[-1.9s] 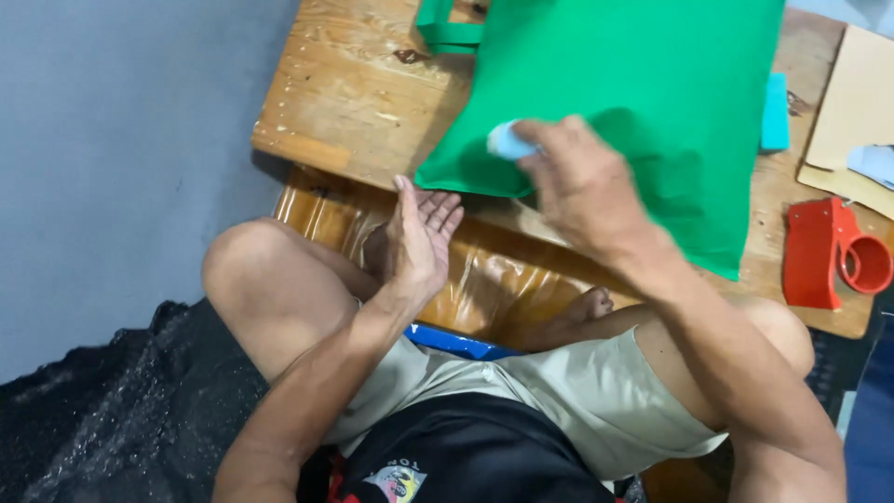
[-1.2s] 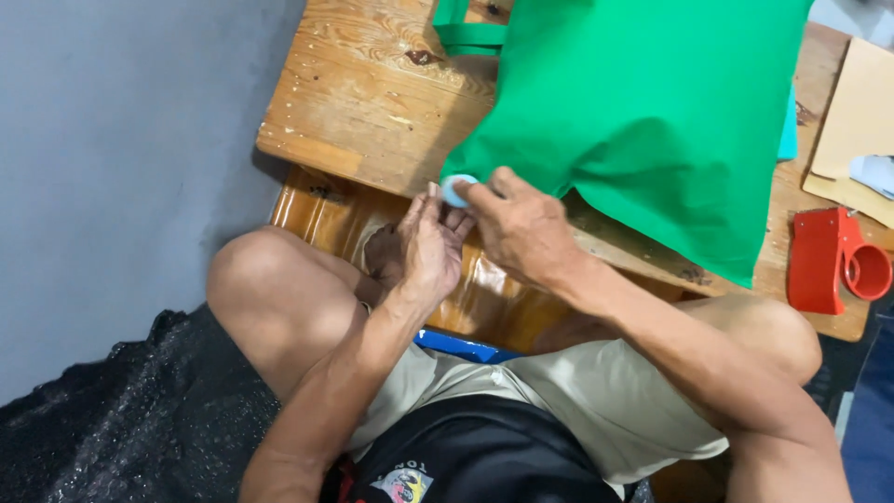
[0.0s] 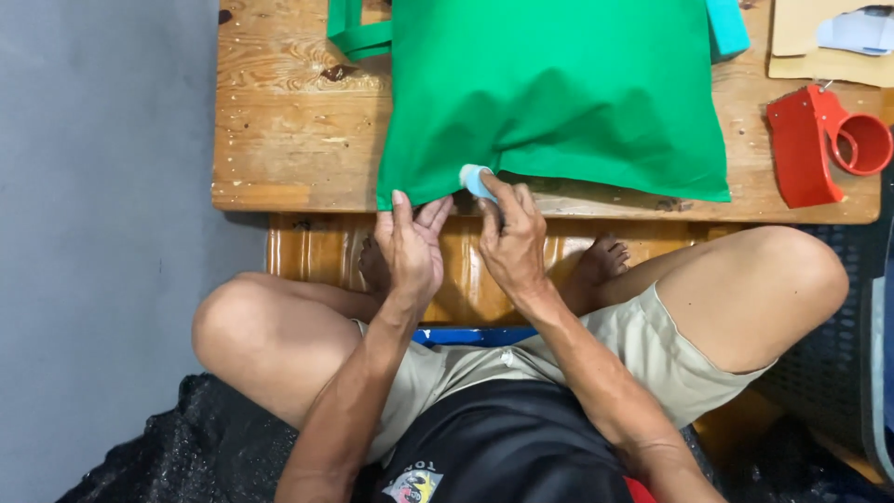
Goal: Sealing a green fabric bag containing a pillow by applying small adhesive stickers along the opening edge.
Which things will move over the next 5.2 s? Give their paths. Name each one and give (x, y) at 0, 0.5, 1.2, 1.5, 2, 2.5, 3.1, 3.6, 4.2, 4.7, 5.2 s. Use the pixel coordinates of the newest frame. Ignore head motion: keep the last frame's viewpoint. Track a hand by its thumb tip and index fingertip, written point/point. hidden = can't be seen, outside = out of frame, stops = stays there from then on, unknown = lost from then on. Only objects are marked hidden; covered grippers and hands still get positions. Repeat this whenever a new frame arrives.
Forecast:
green fabric bag with pillow inside: (550, 70) (548, 67) (550, 73) (551, 72) (547, 69) (554, 56) (537, 53) (544, 51) (545, 28) (539, 15) (553, 8)
small light blue brush: (478, 180) (472, 184) (503, 180) (504, 180) (529, 182) (612, 171) (581, 174) (639, 174) (620, 178) (695, 189) (747, 200)
left hand: (395, 190)/(399, 174) (429, 179)/(444, 173) (430, 188)/(438, 174) (477, 167)/(497, 172) (473, 177)/(497, 190) (524, 160)/(546, 165) (536, 160)/(559, 170) (555, 157)/(577, 164) (594, 164)/(610, 178) (638, 153)/(642, 173) (669, 159)/(684, 172)
right hand: (488, 202)/(480, 178) (482, 204)/(473, 183) (512, 205)/(508, 179) (504, 197)/(500, 174) (532, 205)/(531, 182) (611, 191)/(620, 166) (582, 196)/(589, 173) (635, 193)/(647, 170) (616, 201)/(626, 179) (687, 204)/(706, 183) (736, 217)/(761, 198)

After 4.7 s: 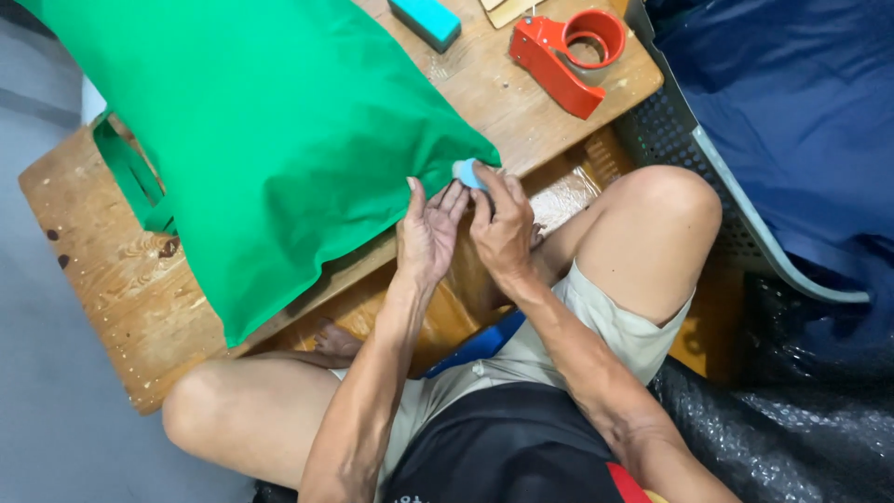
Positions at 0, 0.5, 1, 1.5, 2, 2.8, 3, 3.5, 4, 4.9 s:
green fabric bag with pillow inside: (265, 119) (267, 111) (264, 111) (250, 110) (242, 130) (294, 161) (307, 178) (304, 181) (301, 181) (296, 181)
small light blue brush: (471, 173) (512, 158) (505, 167) (504, 161) (546, 137) (391, 237) (362, 258) (369, 305) (357, 315) (344, 314)
left hand: (411, 173)/(450, 171) (438, 161)/(470, 156) (438, 164)/(460, 154) (396, 219)/(398, 212) (128, 364)/(175, 349) (324, 319)/(333, 317) (348, 334)/(360, 336) (345, 330)/(353, 332) (350, 326)/(351, 327) (344, 316)/(350, 308)
right hand: (476, 188)/(473, 165) (517, 176)/(520, 151) (508, 185)/(512, 162) (508, 174)/(518, 146) (532, 140)/(558, 124) (377, 253)/(389, 215) (361, 273)/(364, 233) (371, 311)/(362, 295) (370, 324)/(360, 313) (359, 322)/(346, 308)

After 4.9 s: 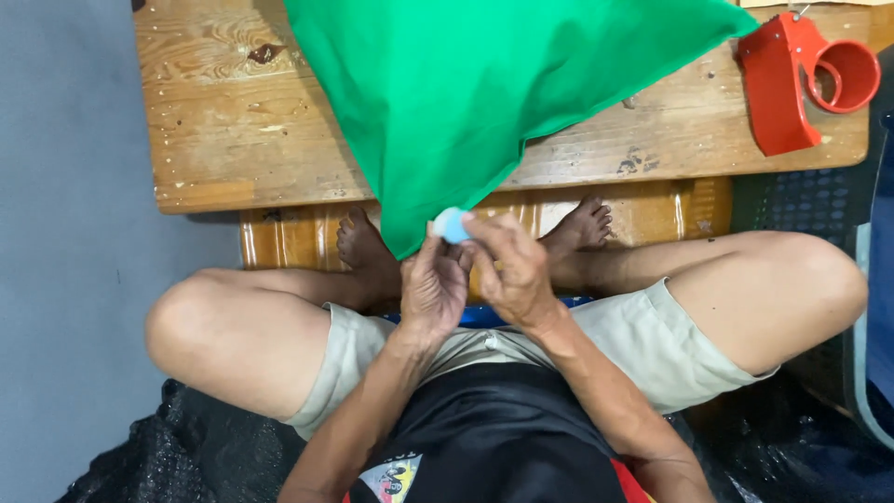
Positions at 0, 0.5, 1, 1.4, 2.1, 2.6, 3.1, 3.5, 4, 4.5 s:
green fabric bag with pillow inside: (468, 56) (470, 55) (463, 48) (457, 46) (448, 54) (438, 47) (429, 28) (433, 17) (460, 7) outside
small light blue brush: (453, 225) (482, 191) (554, 159) (481, 194) (532, 174) (498, 183) (532, 169) (554, 165) (652, 140) (661, 147)
left hand: (436, 224)/(443, 219) (435, 224)/(450, 215) (423, 217)/(454, 207) (462, 197)/(474, 186) (444, 185)/(467, 179) (460, 182)/(479, 177) (490, 156)/(512, 151) (499, 161)/(524, 155) (552, 143)/(572, 139) (562, 141)/(587, 144)
right hand: (462, 240)/(460, 220) (488, 207)/(490, 193) (567, 172)/(569, 152) (495, 211)/(491, 191) (540, 192)/(542, 169) (498, 202)/(501, 179) (533, 189)/(538, 165) (553, 183)/(561, 162) (652, 158)/(665, 138) (663, 170)/(678, 149)

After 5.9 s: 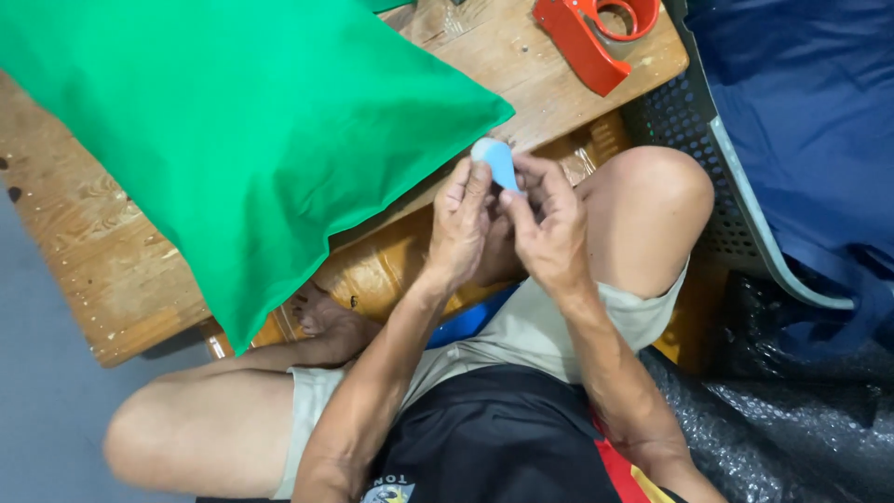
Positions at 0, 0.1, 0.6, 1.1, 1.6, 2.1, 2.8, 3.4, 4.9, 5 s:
green fabric bag with pillow inside: (237, 105) (237, 105) (207, 94) (159, 134) (136, 124) (168, 118) (167, 109) (167, 109) (181, 120) (179, 121)
small light blue brush: (499, 165) (498, 172) (519, 167) (492, 165) (452, 89) (386, 230) (361, 269) (363, 275) (169, 334) (180, 295)
left hand: (484, 168)/(497, 148) (482, 173)/(493, 154) (403, 190)/(392, 113) (289, 362)/(230, 264) (196, 256)/(114, 251) (211, 244)/(113, 238) (379, 295)/(355, 286) (283, 284)/(271, 284) (147, 304)/(167, 312) (148, 304)/(167, 313)
right hand: (506, 191)/(513, 157) (506, 195)/(512, 164) (512, 176)/(516, 165) (482, 178)/(496, 160) (462, 102)/(471, 59) (407, 239)/(382, 240) (344, 283)/(362, 293) (357, 286)/(369, 297) (182, 342)/(164, 322) (195, 302)/(181, 280)

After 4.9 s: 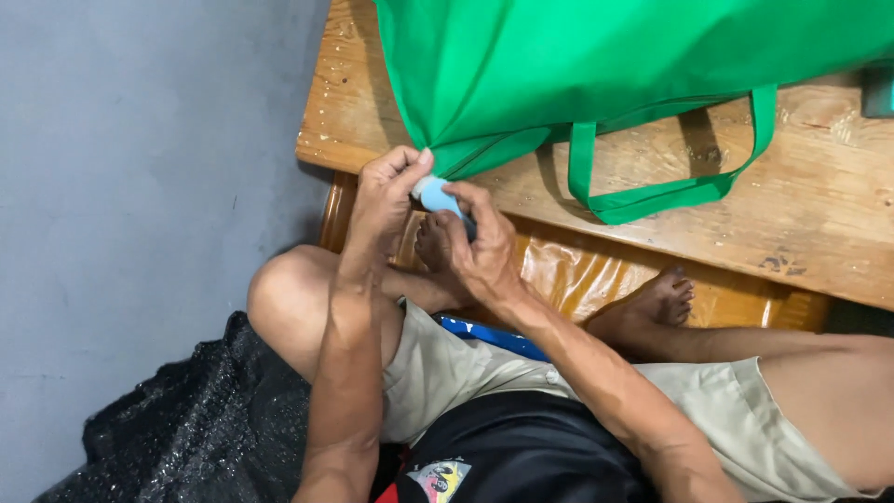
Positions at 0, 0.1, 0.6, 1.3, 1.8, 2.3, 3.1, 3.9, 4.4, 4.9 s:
green fabric bag with pillow inside: (615, 35) (614, 34) (621, 14) (635, 8) (630, 10) outside (641, 3) outside outside outside
small light blue brush: (439, 197) (467, 172) (515, 136) (565, 135) (618, 144) (562, 177) (686, 171) (618, 93) (732, 73) hidden
left hand: (426, 154)/(430, 172) (428, 155)/(432, 173) (425, 149)/(430, 170) (414, 145)/(418, 167) (558, 157)/(586, 129) (589, 74)/(612, 79) (599, 40)/(615, 34) (589, 41)/(592, 34) (599, 40)/(591, 40) (718, 150)/(774, 82)
right hand: (440, 212)/(445, 185) (470, 186)/(481, 161) (517, 152)/(531, 131) (568, 157)/(602, 133) (593, 162)/(611, 142) (573, 203)/(578, 174) (658, 191)/(717, 164) (620, 106)/(646, 91) (716, 81)/(753, 78) (814, 116)/(808, 44)

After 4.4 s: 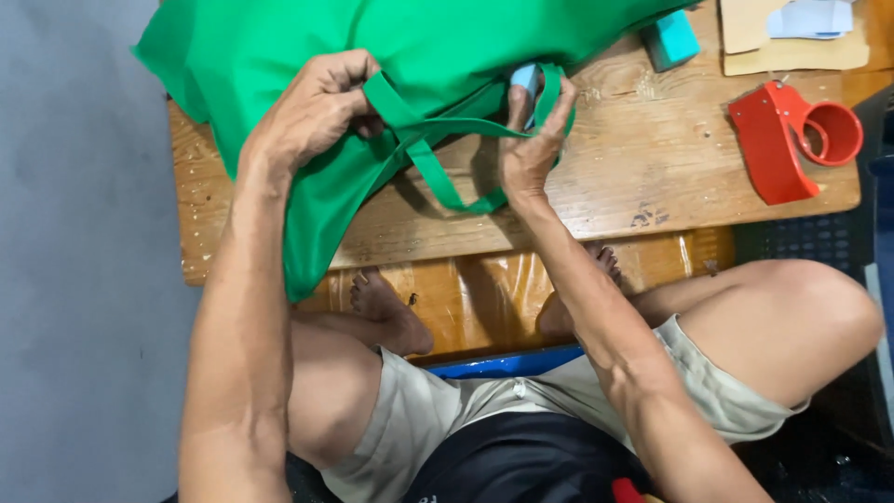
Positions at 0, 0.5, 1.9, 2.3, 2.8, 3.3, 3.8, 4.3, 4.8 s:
green fabric bag with pillow inside: (398, 42) (395, 40) (440, 6) (454, 3) (418, 33) (410, 70) (422, 51) (416, 60) (417, 79)
small light blue brush: (524, 82) hidden (611, 30) (653, 10) (588, 75) (570, 110) (546, 178) (393, 194) (369, 223)
left hand: (387, 102)/(378, 106) (535, 152)/(547, 85) (485, 0)/outside (483, 0)/outside (509, 34)/(510, 32) (449, 216)/(425, 192) (354, 160)/(332, 143) (378, 195)/(360, 172) (399, 220)/(382, 189)
right hand: (513, 93)/(543, 80) (596, 98)/(567, 42) (607, 37)/(626, 25) (647, 20)/(667, 18) (593, 83)/(599, 82) (547, 121)/(569, 119) (539, 202)/(547, 201) (411, 203)/(391, 181) (379, 217)/(361, 204)

